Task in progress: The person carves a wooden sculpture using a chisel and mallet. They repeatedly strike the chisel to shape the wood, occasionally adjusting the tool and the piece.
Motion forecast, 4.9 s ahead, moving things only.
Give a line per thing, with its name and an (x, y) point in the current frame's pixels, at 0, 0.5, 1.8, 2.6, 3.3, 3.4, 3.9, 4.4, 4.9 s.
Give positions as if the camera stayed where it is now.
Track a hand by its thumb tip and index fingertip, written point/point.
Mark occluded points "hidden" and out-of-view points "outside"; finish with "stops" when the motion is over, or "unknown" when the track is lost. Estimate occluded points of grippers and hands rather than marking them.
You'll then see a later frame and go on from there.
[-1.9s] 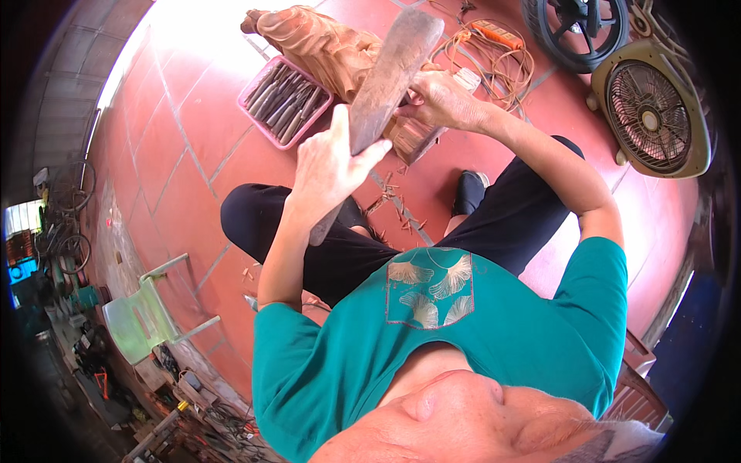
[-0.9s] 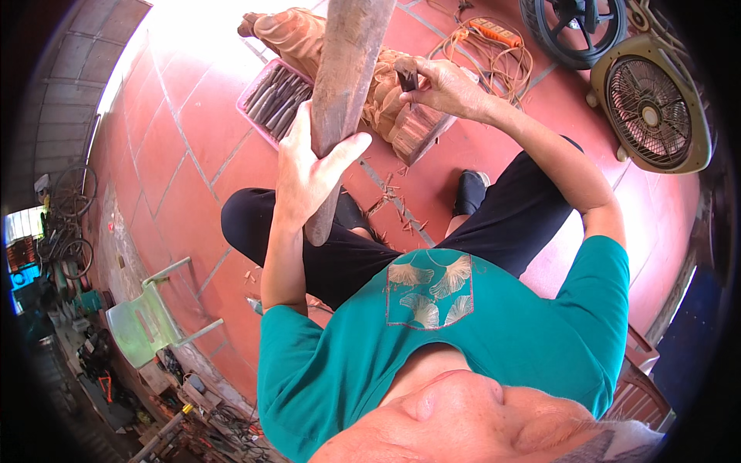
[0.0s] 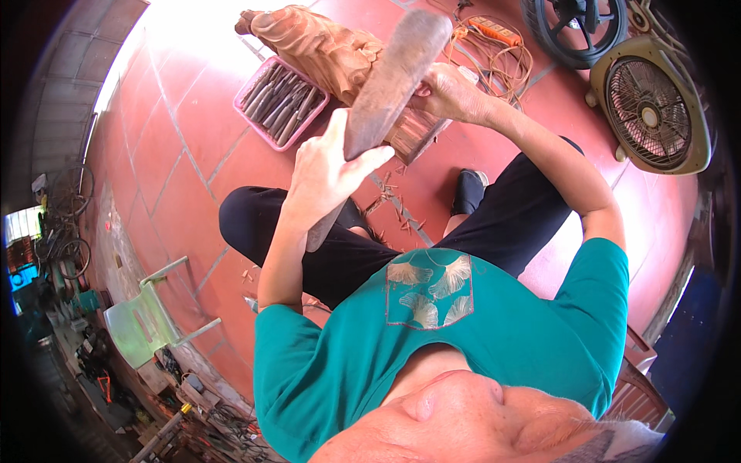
long wooden mallet: (374, 118) (366, 111) (357, 97) (338, 115) (328, 73) (339, 100) (338, 99) (332, 90) (325, 74)
dark-handled chisel: (418, 90) (412, 77) (408, 79) (402, 72) (389, 67) (392, 68) (395, 68) (402, 58) (398, 63)
left hand: (387, 150)/(357, 121) (382, 140)/(348, 118) (381, 129)/(346, 108) (360, 132)/(345, 112) (351, 83)/(322, 74) (365, 104)/(326, 91) (359, 103)/(332, 86) (356, 89)/(339, 73) (349, 83)/(330, 69)
right hand: (408, 108)/(399, 86) (404, 90)/(405, 72) (406, 91)/(398, 70) (396, 85)/(395, 68) (389, 78)/(392, 68) (388, 79)/(391, 69) (390, 79)/(395, 68) (395, 69)/(396, 59) (395, 78)/(391, 61)

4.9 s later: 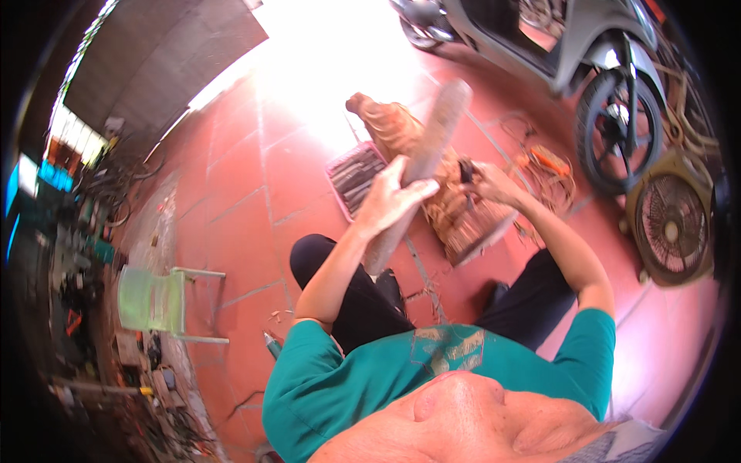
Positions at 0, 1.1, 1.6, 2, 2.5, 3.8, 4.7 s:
long wooden mallet: (419, 171) (423, 187) (428, 195) (428, 181) (405, 180) (417, 198) (424, 215)
dark-handled chisel: (468, 178) (481, 171) (467, 180) (467, 179) (473, 175) (465, 182) (457, 194)
left hand: (434, 182)/(423, 168) (437, 197)/(424, 181) (441, 200)/(423, 181) (443, 196)/(424, 181) (423, 182)/(414, 174) (430, 207)/(415, 190) (433, 231)/(421, 212)
right hand: (463, 189)/(462, 175) (472, 177)/(475, 170) (463, 191)/(467, 179) (462, 189)/(466, 178) (465, 183)/(469, 174) (458, 193)/(464, 181) (450, 205)/(452, 188)

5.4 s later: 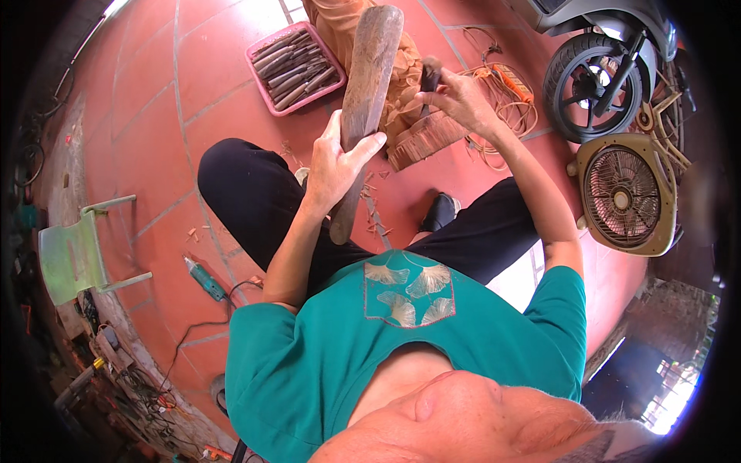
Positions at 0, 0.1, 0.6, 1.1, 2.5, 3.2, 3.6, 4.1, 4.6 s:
long wooden mallet: (360, 118) (362, 118) (367, 129) (344, 121) (337, 139) (322, 142) (325, 150) (340, 153) (334, 164)
dark-handled chisel: (428, 83) (420, 88) (406, 98) (415, 84) (406, 85) (379, 111) (386, 98) (373, 116) (368, 116)
left hand: (379, 135)/(367, 119) (380, 138)/(366, 121) (381, 145)/(369, 128) (365, 134)/(356, 130) (355, 147)/(349, 142) (347, 151)/(339, 143) (344, 148)/(341, 149) (358, 159)/(352, 156) (342, 155)/(345, 160)
right hand: (418, 97)/(423, 79) (412, 104)/(414, 81) (408, 113)/(400, 86) (407, 102)/(410, 80) (398, 101)/(401, 85) (388, 124)/(381, 106) (383, 114)/(384, 95) (379, 130)/(372, 110) (377, 126)/(372, 106)

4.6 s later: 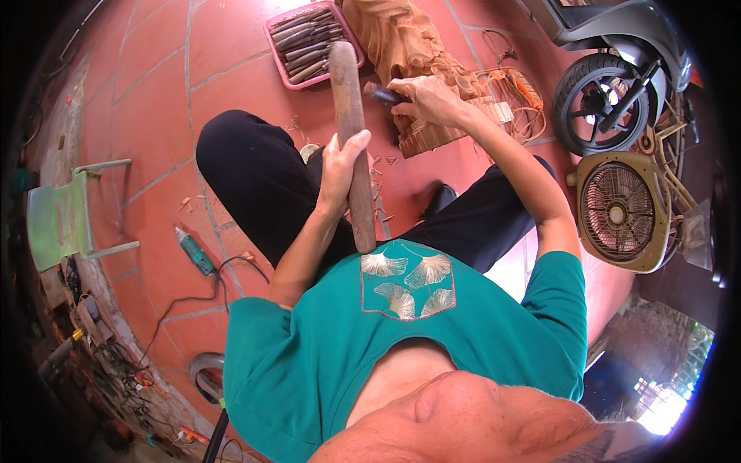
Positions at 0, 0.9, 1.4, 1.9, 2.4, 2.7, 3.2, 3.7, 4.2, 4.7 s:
long wooden mallet: (352, 139) (361, 130) (342, 118) (356, 127) (370, 136) (351, 119) (356, 129) (362, 117) (377, 135) (345, 128)
dark-handled chisel: (388, 97) (402, 90) (403, 92) (427, 80) (408, 97) (403, 97) (430, 80) (411, 96) (415, 93) (449, 64)
left hand: (363, 130)/(363, 136) (377, 142)/(365, 136) (368, 137)/(355, 128) (374, 138)/(366, 133) (385, 147)/(372, 140) (376, 137)/(360, 132) (374, 133)/(367, 130) (381, 141)/(363, 131) (389, 146)/(372, 137) (361, 120)/(360, 124)
right hand: (395, 108)/(393, 88) (404, 105)/(400, 81) (403, 107)/(404, 87) (415, 97)/(413, 75) (406, 112)/(400, 86) (406, 113)/(401, 87) (421, 91)/(417, 66) (409, 110)/(402, 86) (412, 106)/(404, 83) (436, 75)/(439, 58)

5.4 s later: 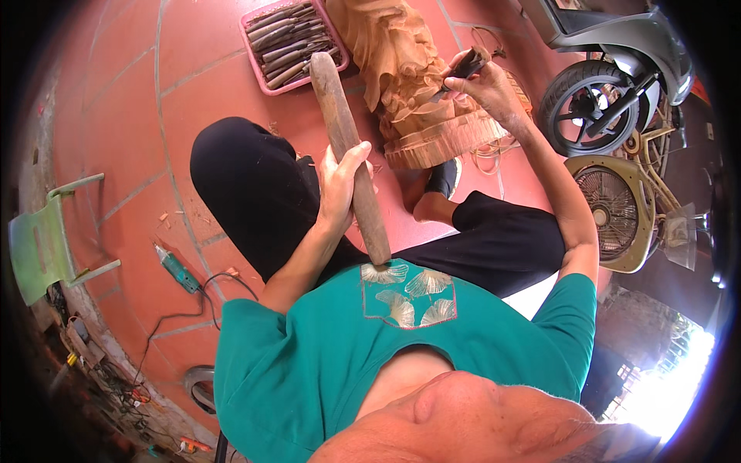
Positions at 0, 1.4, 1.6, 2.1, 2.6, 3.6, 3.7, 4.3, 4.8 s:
long wooden mallet: (347, 150) (392, 70) (402, 47) (395, 60) (402, 53) (389, 69) (390, 67) (399, 55) (400, 54)
dark-handled chisel: (462, 72) (437, 70) (440, 70) (453, 65) (455, 67) (458, 71) (455, 71) (439, 70) (433, 70)
left hand: (364, 143)/(358, 145) (420, 84)/(389, 51) (440, 68)/(413, 33) (429, 79)/(401, 46) (445, 67)/(420, 30) (430, 83)/(390, 47) (430, 82)/(390, 45) (447, 66)/(419, 30) (444, 77)/(404, 35)
right hand: (447, 78)/(449, 67) (429, 81)/(432, 62) (430, 82)/(430, 50) (441, 71)/(446, 64) (445, 72)/(446, 64) (448, 74)/(448, 67) (445, 74)/(445, 65) (429, 84)/(437, 63) (426, 85)/(431, 57)

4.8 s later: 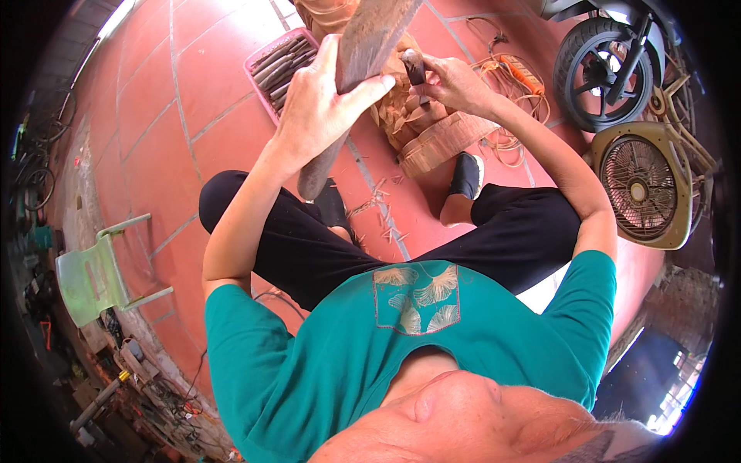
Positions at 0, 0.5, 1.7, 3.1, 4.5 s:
long wooden mallet: (353, 75) (354, 93) (343, 113) (340, 127) (299, 138)
dark-handled chisel: (416, 75) (427, 65) (403, 77) (389, 90) (375, 102)
left hand: (396, 84)/(356, 55) (384, 98)/(352, 79) (363, 121)/(345, 102) (367, 140)/(341, 124) (331, 144)/(321, 139)
right hand: (412, 92)/(411, 64) (417, 80)/(422, 68) (403, 89)/(398, 66) (395, 107)/(389, 85) (386, 115)/(374, 94)

